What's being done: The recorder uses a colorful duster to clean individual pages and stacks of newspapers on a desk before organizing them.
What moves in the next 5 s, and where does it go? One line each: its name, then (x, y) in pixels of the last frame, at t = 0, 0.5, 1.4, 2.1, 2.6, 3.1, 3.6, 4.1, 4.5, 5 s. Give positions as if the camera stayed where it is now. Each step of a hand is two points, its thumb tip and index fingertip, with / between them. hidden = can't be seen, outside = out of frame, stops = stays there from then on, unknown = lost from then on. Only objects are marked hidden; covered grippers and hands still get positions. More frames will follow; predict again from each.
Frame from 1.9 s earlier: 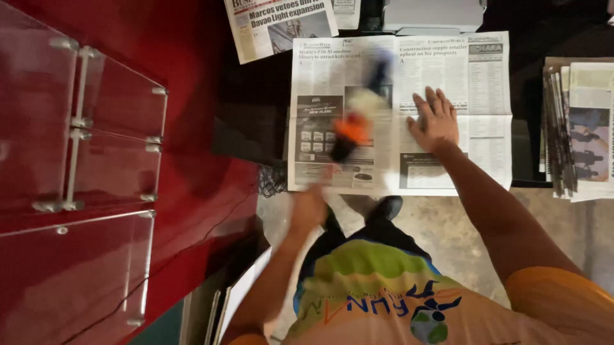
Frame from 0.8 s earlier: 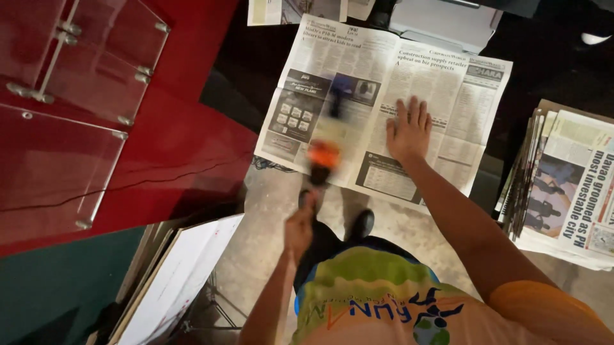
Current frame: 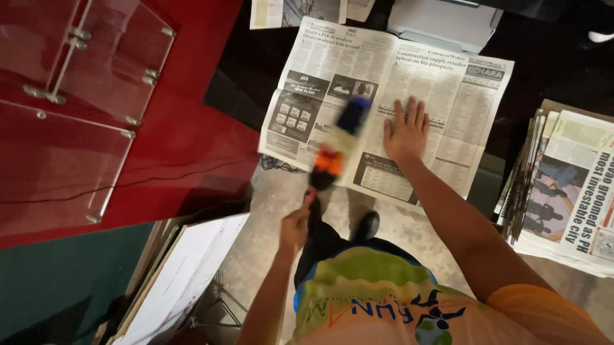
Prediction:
multicolored feather duster: (334, 153) (340, 141) (335, 83) (370, 99) (365, 139) (352, 159) (349, 161) (357, 129) (304, 76) (315, 68)
left hand: (300, 214)/(305, 209) (303, 202)/(310, 193) (297, 158)/(305, 134) (320, 148)/(329, 132) (308, 180)/(317, 168) (308, 213)/(317, 196) (296, 211)/(302, 193) (304, 188)/(306, 173) (284, 157)/(286, 146) (300, 134)/(304, 124)

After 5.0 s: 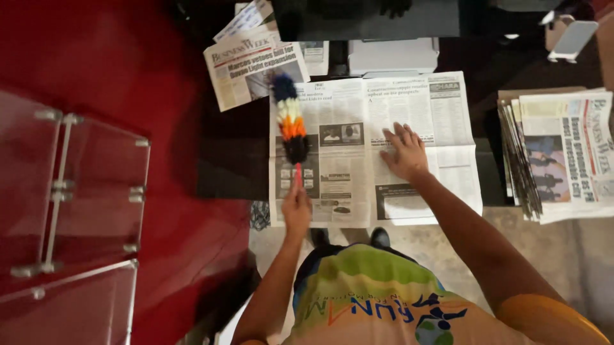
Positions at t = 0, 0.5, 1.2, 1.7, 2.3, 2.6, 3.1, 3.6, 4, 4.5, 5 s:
multicolored feather duster: (292, 125) (361, 122) (377, 139) (428, 100) (378, 147) (466, 132) (477, 157) (458, 191) (394, 205) (389, 180) (401, 153)
left hand: (302, 188)/(301, 177) (350, 170)/(344, 172) (355, 154)/(352, 127) (354, 156)/(352, 128) (355, 154)/(352, 126) (355, 156)/(353, 126) stops
right hand: (383, 153)/(386, 129) (370, 173)/(366, 168) (402, 186)/(404, 170) (440, 148)/(439, 155) (410, 192)/(405, 180) (460, 181)/(461, 174) (472, 208)/(471, 203) (449, 230)/(447, 230) (407, 241)/(409, 236) (421, 222)/(422, 215) (428, 202)/(427, 196)

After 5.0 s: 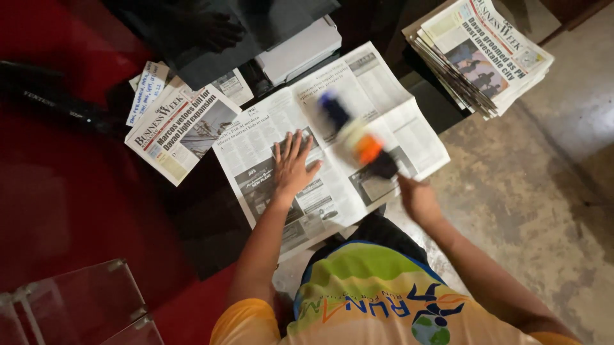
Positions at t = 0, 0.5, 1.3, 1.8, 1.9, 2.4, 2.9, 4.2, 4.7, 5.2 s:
multicolored feather duster: (363, 144) (350, 124) (400, 66) (421, 104) (374, 151) (367, 193) (383, 198) (367, 91) (350, 87) (341, 146)
right hand: (406, 180)/(403, 174) (393, 161)/(388, 151) (420, 105)/(419, 105) (438, 155)/(437, 152) (414, 189)/(412, 184) (410, 222)/(405, 212) (414, 230)/(410, 220) (402, 135)/(400, 132) (389, 132)/(387, 123) (392, 165)/(389, 161)

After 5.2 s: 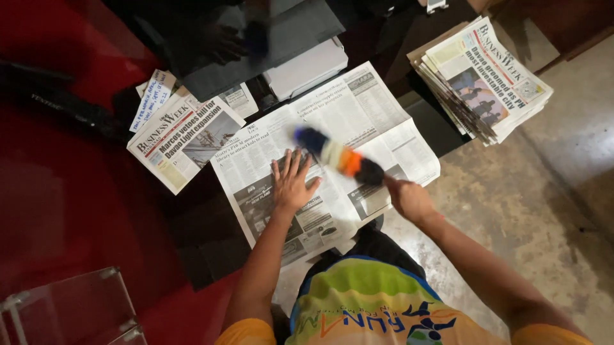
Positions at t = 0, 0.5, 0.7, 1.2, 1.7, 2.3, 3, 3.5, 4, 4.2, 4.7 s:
multicolored feather duster: (343, 159) (364, 181) (431, 145) (456, 155) (462, 66) (503, 74) stops
open newspaper: (323, 165) (323, 165) (323, 165) (323, 165) (323, 165) (380, 163) (371, 164) (381, 162) (381, 164) (355, 166) (357, 170)
left hand: (321, 179)/(309, 153) (319, 180)/(306, 154) (320, 180)/(308, 154) (318, 181)/(306, 155) (417, 213)/(413, 208) (465, 206)/(476, 193) (457, 193)/(456, 186) (450, 187)/(448, 179) (427, 184)/(417, 183) (409, 180)/(408, 185) (411, 174)/(397, 165)
right hand: (394, 178)/(391, 174) (416, 205)/(408, 193) (451, 189)/(450, 188) (475, 199)/(475, 197) (495, 107)/(494, 103) (449, 130)/(448, 116) (444, 135)/(444, 123) (455, 135)/(451, 129) (433, 163)/(429, 137) (436, 149)/(439, 126) (436, 169)/(439, 159)

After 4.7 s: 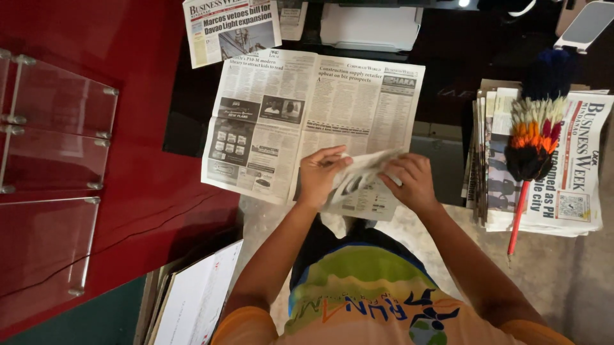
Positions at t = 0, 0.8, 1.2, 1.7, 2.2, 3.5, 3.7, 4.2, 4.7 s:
open newspaper: (304, 129) (317, 146) (320, 146) (307, 143) (310, 138) stops
folded newspaper with Marcos headline: (232, 27) (232, 27) (232, 27) (232, 27) (213, 28) (213, 21) stops
left hand: (350, 162)/(345, 148) (203, 201)/(189, 196) (219, 199)/(223, 201) (228, 137)/(215, 124) (229, 70)/(219, 59) (318, 130)/(309, 103) (321, 110)/(312, 85) (327, 85)/(316, 62) (293, 227)/(289, 227)
right hand: (382, 175)/(388, 166) (415, 181)/(415, 175) (422, 189)/(409, 172) (305, 153)/(308, 127) (308, 146)/(312, 123) (318, 149)/(325, 124) stops

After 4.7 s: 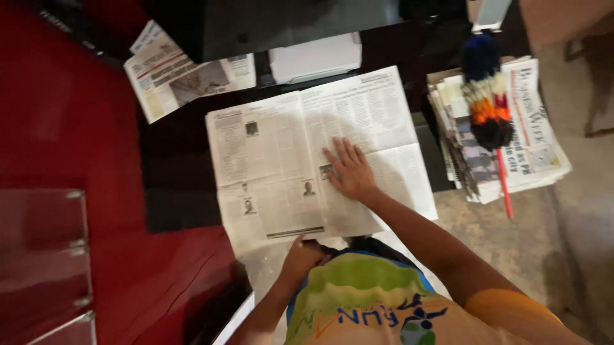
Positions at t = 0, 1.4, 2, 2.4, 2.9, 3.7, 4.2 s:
multicolored feather duster: (487, 105) (272, 154) (202, 161) (288, 175) (306, 209) (217, 229) (195, 215)
left hand: (323, 259)/(319, 261) (268, 230)/(266, 210) (236, 220)/(231, 214) (279, 249)/(277, 232) (258, 281)/(257, 266) (246, 293)/(237, 280) (237, 272)/(229, 261)
right hand: (329, 172)/(327, 147) (333, 184)/(330, 158) stops

